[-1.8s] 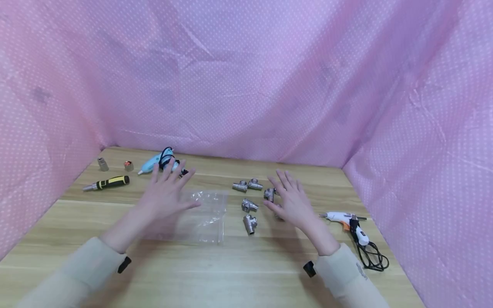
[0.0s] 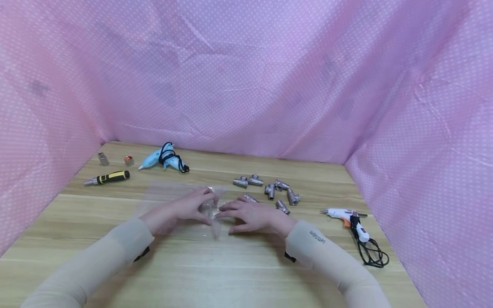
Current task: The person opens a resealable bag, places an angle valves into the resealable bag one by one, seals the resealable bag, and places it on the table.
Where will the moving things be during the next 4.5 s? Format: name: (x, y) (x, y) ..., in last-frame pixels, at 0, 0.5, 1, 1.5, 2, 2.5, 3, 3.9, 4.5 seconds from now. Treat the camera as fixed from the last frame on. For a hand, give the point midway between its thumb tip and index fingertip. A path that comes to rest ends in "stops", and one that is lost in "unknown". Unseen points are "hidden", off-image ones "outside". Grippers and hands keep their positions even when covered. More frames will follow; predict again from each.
clear resealable plastic bag: (185, 211) (185, 210) (187, 210) (190, 208) (192, 205) (193, 203) (196, 202) stops
left hand: (213, 215) (208, 206) (206, 213) (210, 206) (204, 196) (199, 195) (208, 190) (210, 193) (212, 192)
right hand: (219, 225) (219, 222) (222, 215) (222, 213) (223, 221) (232, 218) (232, 213) (230, 210) (239, 208)

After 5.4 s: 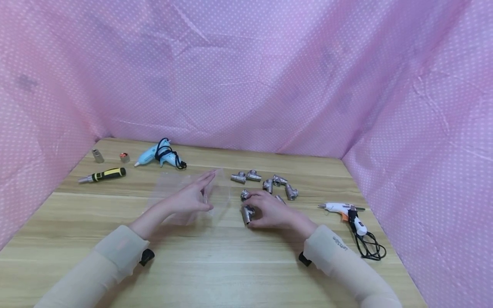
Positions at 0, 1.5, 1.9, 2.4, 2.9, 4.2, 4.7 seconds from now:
silver angle valve: (247, 216) (203, 214) stops
silver angle valve: (246, 196) (246, 196) (246, 196) (248, 198) (248, 198) (220, 187) (219, 194)
right hand: (243, 217) (221, 197) (238, 192) (245, 200) (246, 200) (217, 188) (215, 194)

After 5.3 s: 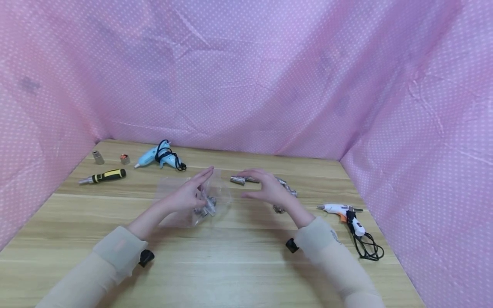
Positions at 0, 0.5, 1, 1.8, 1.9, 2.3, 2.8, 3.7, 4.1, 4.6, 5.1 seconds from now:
silver angle valve: (279, 207) (279, 207) (279, 205) (273, 200) (270, 198) (252, 188) (221, 191) (216, 199) stops
right hand: (238, 187) (271, 200) (279, 208) (271, 203) (268, 200) (249, 191) (218, 193) (227, 190) (257, 185) (286, 191) (288, 195)

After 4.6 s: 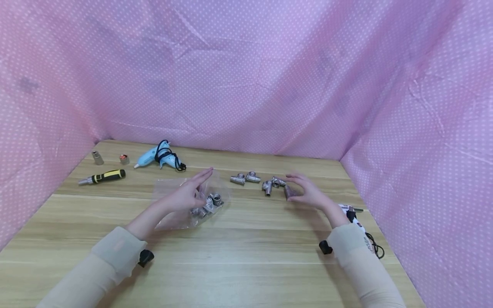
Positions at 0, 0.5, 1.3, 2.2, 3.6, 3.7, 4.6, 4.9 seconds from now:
silver angle valve: (290, 193) (290, 194) (287, 193) (242, 186) hidden hidden hidden hidden
right hand: (286, 191) (288, 195) (283, 194) (237, 188) (233, 186) (240, 184) (266, 189) (266, 190)

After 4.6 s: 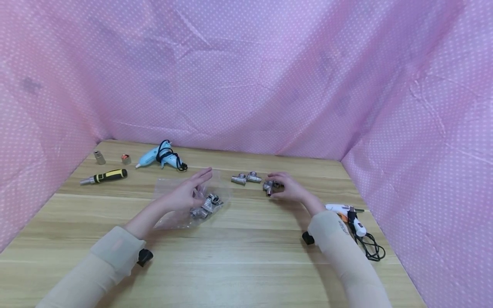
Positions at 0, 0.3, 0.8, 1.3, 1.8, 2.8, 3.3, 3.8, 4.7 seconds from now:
silver angle valve: (268, 188) (268, 188) (268, 188) (266, 181) (246, 183) (212, 194) (208, 200) hidden hidden
right hand: (267, 189) (267, 190) (267, 189) (265, 183) (243, 185) (209, 196) (215, 192) (245, 185) (276, 183)

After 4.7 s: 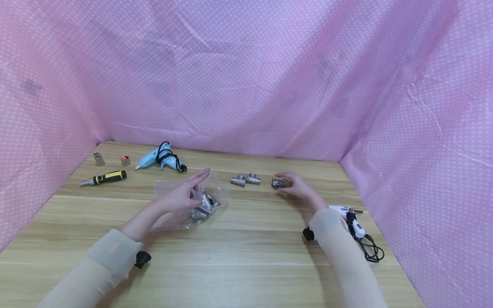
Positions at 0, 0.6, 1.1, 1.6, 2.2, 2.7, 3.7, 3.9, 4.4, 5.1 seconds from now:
silver angle valve: (278, 183) (277, 184) (273, 181) (261, 181) (227, 189) (212, 193) stops
right hand: (276, 184) (275, 185) (270, 183) (257, 182) (223, 192) (206, 194) (235, 183) (244, 182) (250, 180) (251, 179)

